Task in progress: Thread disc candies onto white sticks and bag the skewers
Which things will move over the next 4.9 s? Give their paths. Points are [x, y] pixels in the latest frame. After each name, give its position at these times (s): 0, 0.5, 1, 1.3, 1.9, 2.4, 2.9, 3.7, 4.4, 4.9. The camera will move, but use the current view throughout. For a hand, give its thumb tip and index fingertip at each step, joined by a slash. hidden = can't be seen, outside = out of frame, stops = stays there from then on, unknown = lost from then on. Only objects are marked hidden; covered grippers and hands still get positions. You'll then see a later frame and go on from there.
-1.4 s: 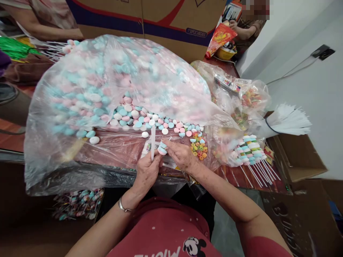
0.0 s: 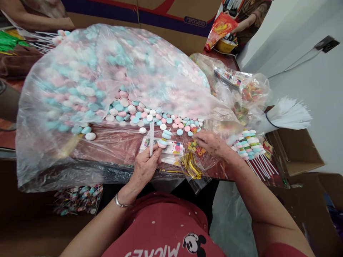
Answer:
bunch of white sticks: [152, 139] [155, 141] [163, 144] [164, 143] [157, 141] [154, 138] [140, 138] [143, 139] stops
disc candy skewer: [165, 139] [167, 141] [172, 142] [172, 142] [166, 143] [166, 134] [157, 132] [159, 134] stops
left hand: [162, 148]/[164, 146] [164, 149]/[166, 148] [165, 152]/[169, 155] [165, 152]/[168, 155] [163, 150]/[164, 157] [163, 147]/[165, 144] [153, 146]/[154, 144] [154, 147]/[156, 148] stops
right hand: [196, 140]/[191, 141] [194, 141]/[194, 143] [179, 134]/[181, 131] [181, 135]/[176, 134] [174, 140]/[165, 137] [175, 129]/[166, 127] [176, 126]/[172, 126] [184, 129]/[181, 128] [175, 130]/[173, 130] [174, 135]/[171, 137]

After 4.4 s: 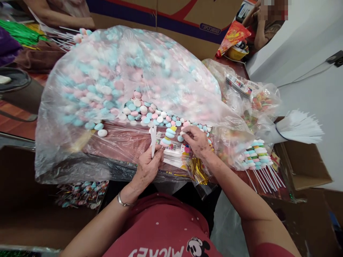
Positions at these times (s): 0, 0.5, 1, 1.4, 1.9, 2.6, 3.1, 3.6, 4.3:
bunch of white sticks: [153, 141] [154, 142] [164, 142] [169, 143] [169, 143] [168, 142] [167, 142] [159, 141] [160, 143]
disc candy skewer: [169, 136] [170, 137] [176, 140] [181, 140] [181, 139] [179, 140] [175, 142] stops
left hand: [162, 150]/[165, 150] [163, 150]/[165, 149] [167, 152]/[169, 155] [169, 153]/[173, 154] [169, 152]/[173, 153] [169, 152]/[172, 153] [168, 152]/[172, 152] [168, 150]/[170, 148] [166, 152]/[168, 152]
right hand: [184, 134]/[182, 134] [182, 139]/[179, 140] [185, 136]/[184, 135] [191, 132]/[194, 128] [190, 132]/[193, 128] [185, 135]/[183, 131] [179, 138]/[176, 134] [176, 149]/[180, 126] [175, 144]/[174, 137]

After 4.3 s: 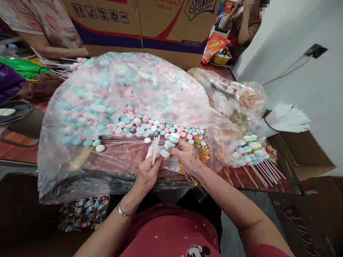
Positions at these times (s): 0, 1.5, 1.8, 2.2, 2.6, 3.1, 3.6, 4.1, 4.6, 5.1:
bunch of white sticks: [155, 150] [123, 141] [126, 143] [142, 147] [157, 150] [123, 147] [129, 145] [135, 145] [139, 144] [147, 147]
disc candy skewer: hidden hidden hidden hidden hidden [137, 142] [140, 139] [146, 139] [151, 146] [158, 146]
left hand: [162, 158]/[164, 158] [142, 143]/[147, 149] [141, 139]/[145, 149] unknown

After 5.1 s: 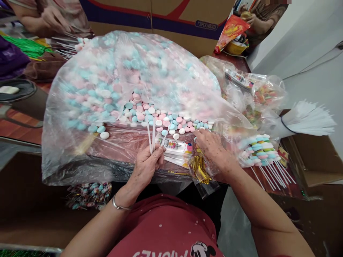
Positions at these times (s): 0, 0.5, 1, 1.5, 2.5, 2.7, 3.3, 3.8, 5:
bunch of white sticks: [152, 138] [150, 138] [151, 138] [155, 140] [157, 142] [157, 141] [157, 138] [161, 143] [172, 144]
disc candy skewer: [164, 138] [161, 140] [162, 140] [166, 141] [169, 140] [169, 139] [168, 140] [172, 141] [180, 139]
left hand: [165, 148]/[164, 151] [163, 147]/[163, 151] [164, 147]/[164, 151] [164, 149]/[166, 154] [165, 150]/[168, 155] [165, 150]/[167, 155] [166, 149]/[167, 153] [168, 150]/[168, 160] [171, 152]/[168, 163]
right hand: [198, 140]/[194, 137] [184, 135]/[180, 136] [183, 131]/[181, 132] [186, 129]/[184, 129] [188, 137]/[185, 137] [187, 137]/[185, 139] [187, 139]/[183, 140] [188, 135]/[185, 137] [188, 130]/[189, 126]

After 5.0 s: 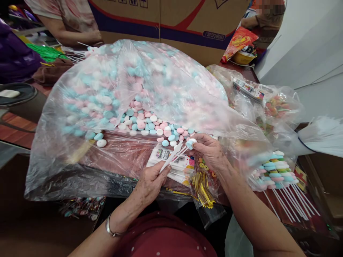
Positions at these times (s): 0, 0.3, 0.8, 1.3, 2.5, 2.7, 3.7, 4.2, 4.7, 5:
bunch of white sticks: [171, 157] [171, 156] [171, 155] [169, 156] [168, 156] [168, 157] [164, 158] [162, 156] stops
disc candy skewer: [181, 153] [180, 152] [179, 153] [179, 153] [178, 152] [178, 152] [169, 159] stops
left hand: [170, 167]/[166, 179] [169, 168]/[167, 177] [170, 166]/[169, 175] [170, 168]/[170, 175] [169, 166]/[171, 173] [169, 166]/[171, 172] [167, 168]/[170, 170] [166, 167]/[166, 171] stops
right hand: [191, 144]/[192, 139] [191, 143]/[191, 139] [186, 148]/[184, 139] [189, 147]/[182, 138] [189, 144]/[183, 138] [188, 146]/[183, 138] [172, 166]/[162, 160] [206, 159]/[203, 161] [206, 157]/[203, 159] [196, 154]/[193, 156]

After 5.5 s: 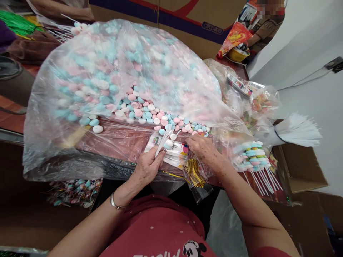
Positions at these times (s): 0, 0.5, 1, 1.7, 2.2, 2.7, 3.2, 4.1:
bunch of white sticks: [162, 142] [172, 144] [172, 146] [162, 141] [161, 142] [161, 142] [164, 141] [170, 145]
disc candy skewer: [169, 143] [175, 147] [173, 150] [171, 142] [170, 142] [171, 142] [171, 142] [175, 144]
right hand: [189, 144]/[187, 146] [188, 135]/[186, 132] [178, 148]/[172, 145] [197, 128]/[195, 129] [197, 139]/[191, 138] [192, 135]/[188, 135] [190, 141]/[185, 142] [186, 135]/[184, 130]

